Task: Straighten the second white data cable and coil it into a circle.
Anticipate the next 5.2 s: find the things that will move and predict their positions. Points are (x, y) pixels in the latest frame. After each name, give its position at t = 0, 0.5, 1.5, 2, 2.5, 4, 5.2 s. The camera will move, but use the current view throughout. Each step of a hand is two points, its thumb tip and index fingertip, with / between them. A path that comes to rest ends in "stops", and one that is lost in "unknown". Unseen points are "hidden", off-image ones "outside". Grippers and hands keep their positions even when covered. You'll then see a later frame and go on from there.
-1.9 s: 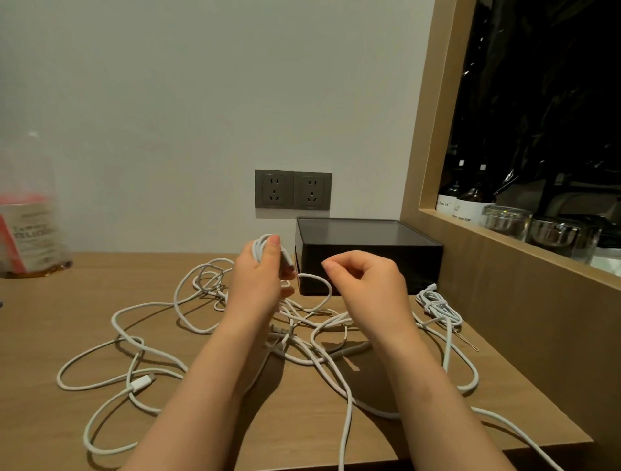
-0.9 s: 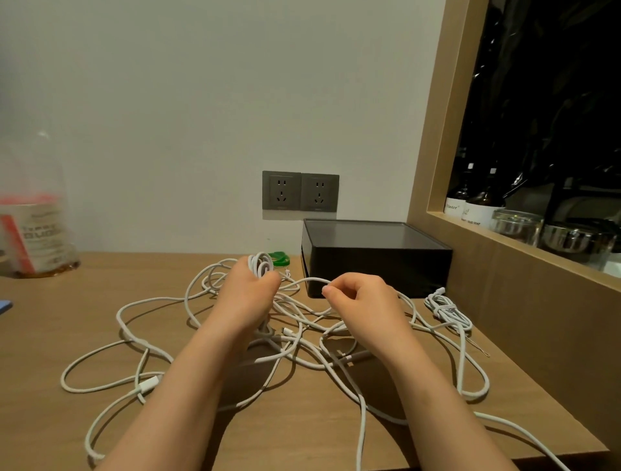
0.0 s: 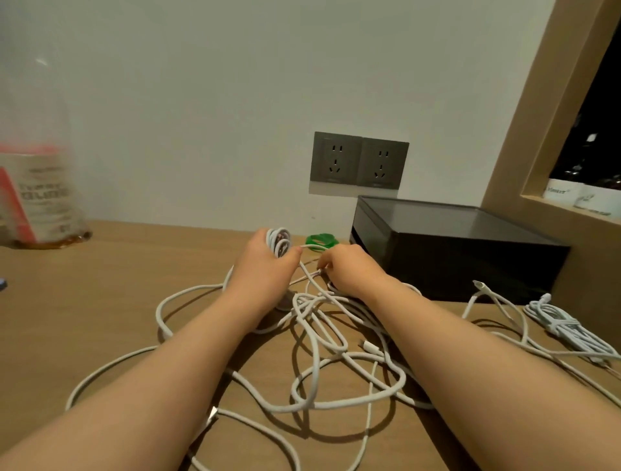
coiled white data cable: (278, 243) (273, 250) (432, 237) (497, 259) (461, 296) (504, 276) (499, 261)
thin white twist tie: hidden hidden (473, 256) (552, 236) (494, 268) (504, 267) (479, 254)
left hand: (300, 239)/(292, 236) (299, 249)/(286, 240) (468, 256)/(449, 266) (540, 285)/(515, 296) (474, 334)/(457, 253) (502, 266)/(496, 258) (441, 217)/(459, 244)
right hand: (328, 271)/(317, 270) (315, 259)/(311, 261) (481, 250)/(467, 254) (550, 243)/(577, 211) (484, 270)/(471, 249) (500, 263)/(487, 243) (485, 297)/(471, 248)

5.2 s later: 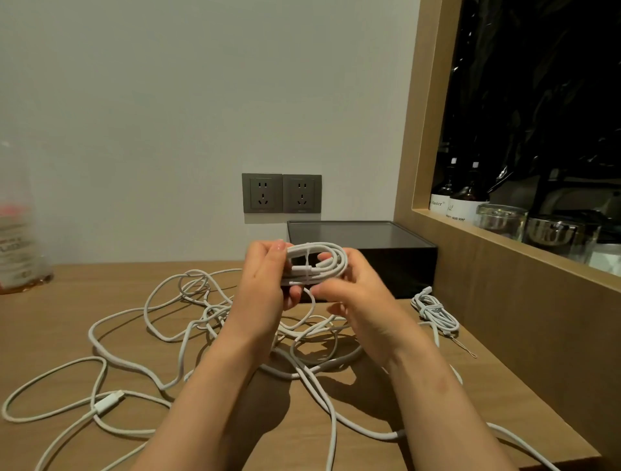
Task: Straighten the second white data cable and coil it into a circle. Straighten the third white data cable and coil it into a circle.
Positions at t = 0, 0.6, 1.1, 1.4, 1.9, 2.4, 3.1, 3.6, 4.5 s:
coiled white data cable: (312, 264) (394, 275) (474, 332) (467, 344) (471, 348) (474, 352) stops
thin white data cable: (97, 393) (97, 393) (97, 393) (97, 393) (97, 393) (97, 393) (97, 393) (263, 335) (268, 274)
thin white twist tie: (308, 260) (398, 270) hidden hidden hidden hidden hidden hidden hidden
left hand: (279, 238)/(296, 255) (358, 259)/(358, 269) (410, 326)/(407, 317) (407, 332)/(404, 324) (355, 296)/(358, 292) (245, 321)/(250, 299) (265, 366)/(276, 353) (263, 342)/(271, 326) (220, 224)/(241, 234)
right hand: (302, 289)/(308, 257) (414, 266)/(408, 255) (473, 332)/(469, 320) (470, 367)/(469, 361) (373, 295)/(369, 286) (287, 318)/(284, 305) (296, 357)/(292, 348) (294, 337)/(293, 341) (300, 300)/(298, 295)

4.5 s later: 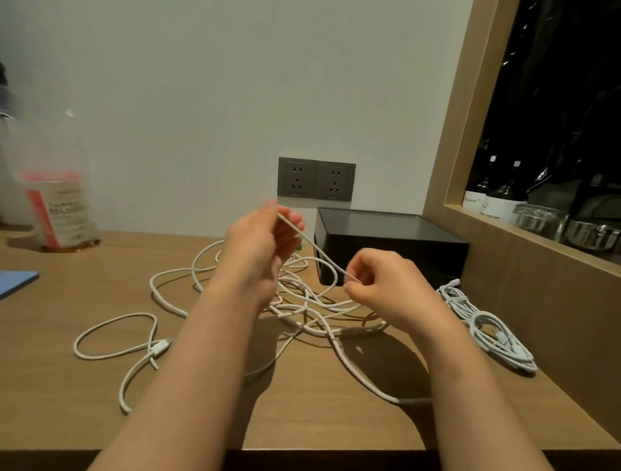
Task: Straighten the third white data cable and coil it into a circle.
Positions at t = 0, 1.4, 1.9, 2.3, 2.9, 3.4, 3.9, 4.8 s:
thin white data cable: (318, 251) (428, 269) (477, 304) (329, 211) (344, 244) (373, 210) (341, 221) (329, 118)
left hand: (273, 201)/(293, 211) (356, 274)/(358, 265) (371, 294)/(372, 279) (332, 241)/(337, 247) (324, 242)/(330, 252) (321, 255)/(325, 260) (327, 236)/(336, 245) (312, 229)/(315, 239)
right hand: (340, 279)/(338, 274) (434, 177)/(408, 183) (439, 178)/(428, 188) (359, 264)/(371, 240) (368, 239)/(365, 241) (427, 231)/(418, 225) (396, 219)/(397, 205) (421, 215)/(412, 216)

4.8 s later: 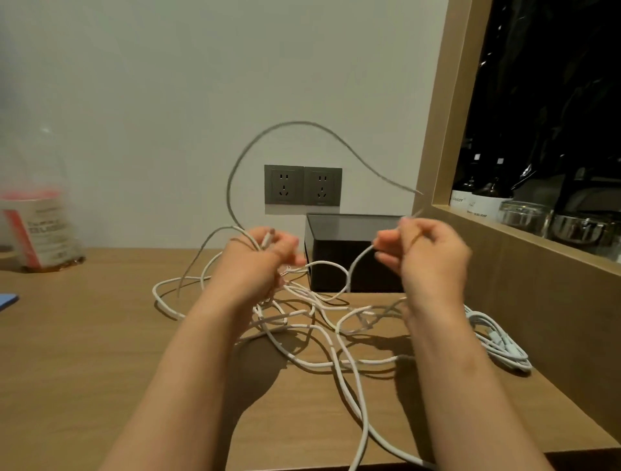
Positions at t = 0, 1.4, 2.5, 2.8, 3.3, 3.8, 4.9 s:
thin white data cable: (306, 123) (330, 249) (350, 241) (347, 260) (329, 266) (351, 307) (312, 271)
left hand: (295, 236)/(299, 246) (279, 244)/(290, 243) (281, 232)/(300, 212) (282, 226)/(298, 209) (245, 206)/(266, 195) (282, 229)/(298, 225) (256, 195)/(276, 199)
right hand: (404, 217)/(395, 219) (390, 237)/(374, 224) (389, 217)/(369, 191) (408, 208)/(389, 182) (346, 249)/(351, 270) (396, 297)/(382, 287) (332, 263)/(329, 271)

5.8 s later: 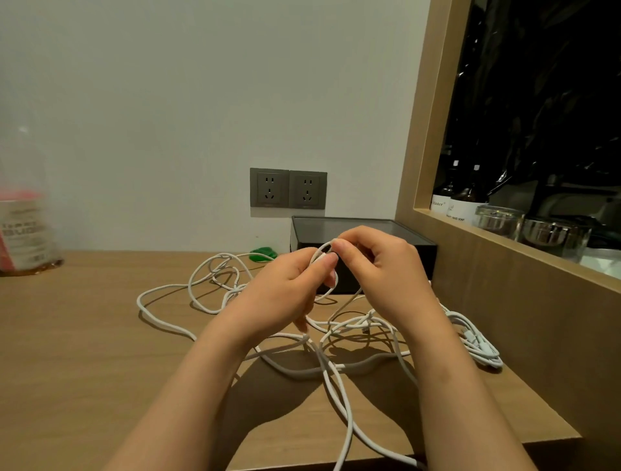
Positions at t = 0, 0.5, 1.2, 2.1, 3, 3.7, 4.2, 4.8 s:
thin white data cable: (325, 248) (290, 222) (267, 258) (270, 285) (308, 264) (315, 255) (330, 257) (297, 260)
left hand: (334, 249)/(335, 279) (273, 213)/(284, 230) (276, 225)/(275, 231) (214, 236)/(216, 249) (315, 285)/(283, 245) (332, 265)/(331, 284) (335, 251)/(353, 285) (279, 231)/(315, 228)
right hand: (331, 239)/(328, 245) (322, 246)/(310, 239) (291, 290)/(274, 281) (299, 295)/(300, 305) (328, 250)/(339, 247) (342, 236)/(345, 240) (359, 247)/(356, 253) (345, 265)/(333, 258)

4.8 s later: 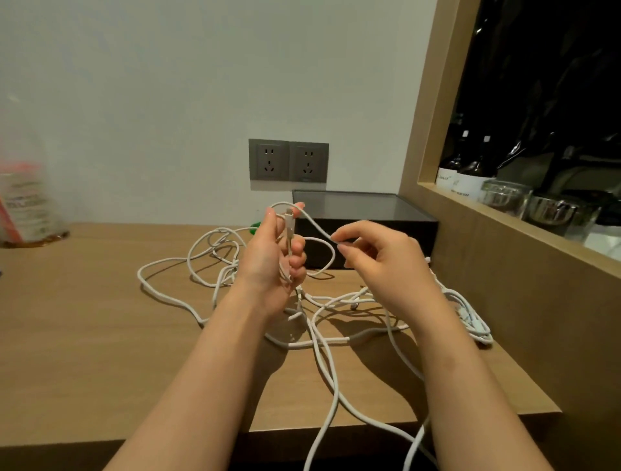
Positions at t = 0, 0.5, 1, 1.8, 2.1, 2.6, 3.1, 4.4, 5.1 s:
thin white data cable: (290, 236) (260, 239) (268, 281) (321, 251) (316, 238) (280, 239) (253, 243) (314, 259) (284, 242)
left hand: (273, 207)/(309, 204) (229, 200)/(259, 201) (227, 200)/(213, 207) (346, 275)/(327, 258) (326, 227)/(337, 261) (255, 201)/(294, 206) (230, 214)/(253, 212) (340, 289)/(320, 266) (266, 201)/(308, 211)
right hand: (338, 242)/(326, 235) (286, 265)/(272, 248) (296, 297)/(289, 301) (351, 216)/(355, 217) (367, 208)/(370, 209) (325, 231)/(316, 228) (297, 262)/(280, 251) (349, 214)/(355, 214) (342, 220)/(341, 223)

